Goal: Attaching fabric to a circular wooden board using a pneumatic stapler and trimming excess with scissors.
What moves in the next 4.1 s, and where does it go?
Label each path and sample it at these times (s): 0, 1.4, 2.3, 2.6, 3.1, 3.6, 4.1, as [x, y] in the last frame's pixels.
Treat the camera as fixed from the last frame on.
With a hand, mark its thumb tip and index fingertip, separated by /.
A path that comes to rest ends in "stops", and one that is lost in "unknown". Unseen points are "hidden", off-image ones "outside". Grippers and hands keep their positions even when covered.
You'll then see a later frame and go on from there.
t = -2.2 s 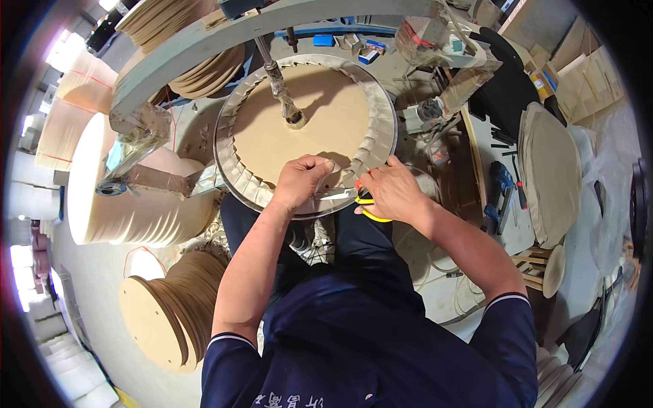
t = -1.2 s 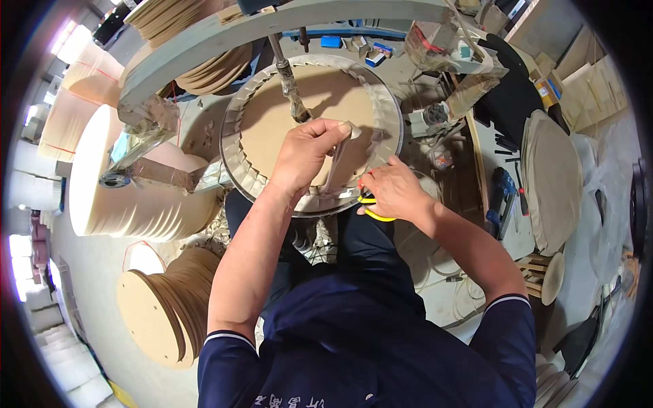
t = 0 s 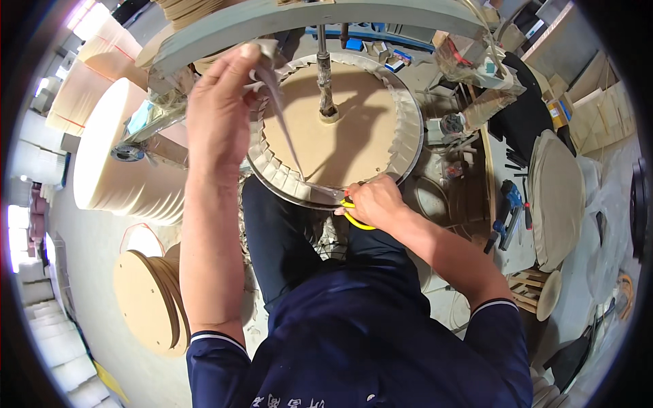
yellow-handled scissors: [345, 201] [363, 198] [352, 201] [350, 200] [354, 202] [343, 200] [332, 201]
beige fabric strip: hidden [305, 185] [291, 177] [282, 181] [267, 183] [244, 185] [228, 182]
left hand: [245, 47]/[257, 47] [306, 188]/[303, 185] [283, 168]/[286, 170] [272, 166]/[278, 165] [245, 172]/[253, 172] [221, 173]/[227, 169] [200, 172]/[205, 165]
right hand: [339, 218]/[359, 195] [363, 217]/[375, 193] [349, 216]/[368, 196] [345, 218]/[363, 194] [350, 216]/[367, 198] [339, 217]/[356, 194] [325, 214]/[347, 196]

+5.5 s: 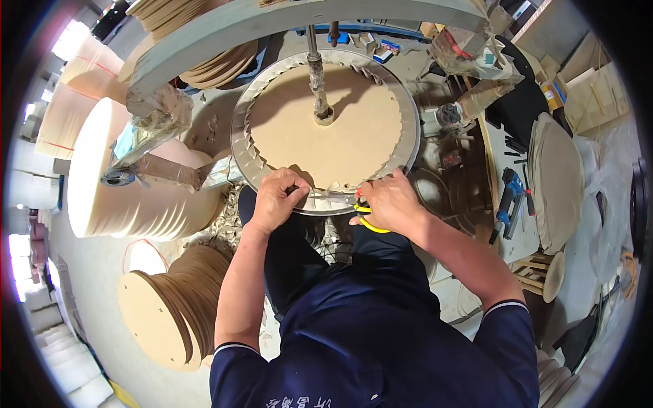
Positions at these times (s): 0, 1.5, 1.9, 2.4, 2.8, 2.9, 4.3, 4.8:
curled beige fabric strip: [307, 190] [301, 179] [300, 168] [301, 169] [303, 170] [306, 170] [309, 173] [303, 175]
left hand: [306, 191]/[304, 189] [289, 165]/[291, 165] [302, 186]/[295, 169] [304, 190]/[303, 188] [308, 189]/[307, 187] [310, 190]/[309, 188] [297, 163]/[299, 164] [301, 196]/[296, 187]

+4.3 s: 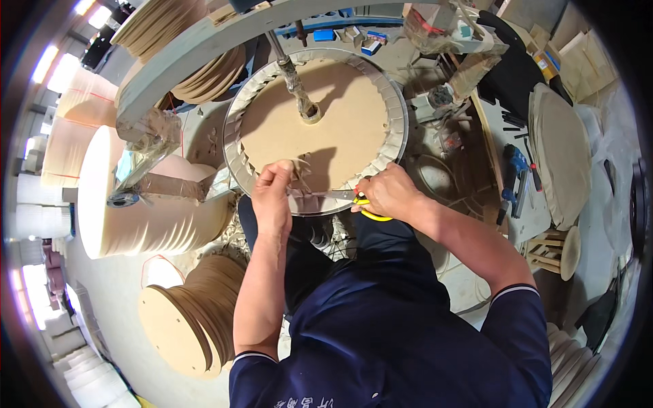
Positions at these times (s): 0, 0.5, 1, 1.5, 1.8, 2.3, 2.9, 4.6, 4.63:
yellow-handled scissors: [358, 198] [356, 202] [350, 203] [350, 205] [358, 203] [353, 205] [340, 207] [369, 201] [369, 201]
curled beige fabric strip: [300, 173] [297, 177] [299, 177] [311, 177] [314, 179] [319, 176] [293, 173] [239, 162] [239, 162]
left hand: [286, 166]/[289, 166] [297, 196]/[291, 188] [299, 196]/[296, 195] [306, 191]/[304, 192] [296, 183]/[300, 186] [295, 179]/[298, 179] [254, 159]/[258, 157] [201, 157]/[206, 152] [200, 156]/[205, 151]
right hand: [357, 213]/[371, 193] [358, 218]/[370, 190] [348, 221]/[363, 195] [350, 216]/[362, 193] [356, 220]/[369, 195] [353, 219]/[367, 194] [337, 221]/[354, 199] [366, 214]/[379, 188] [365, 214]/[379, 188]

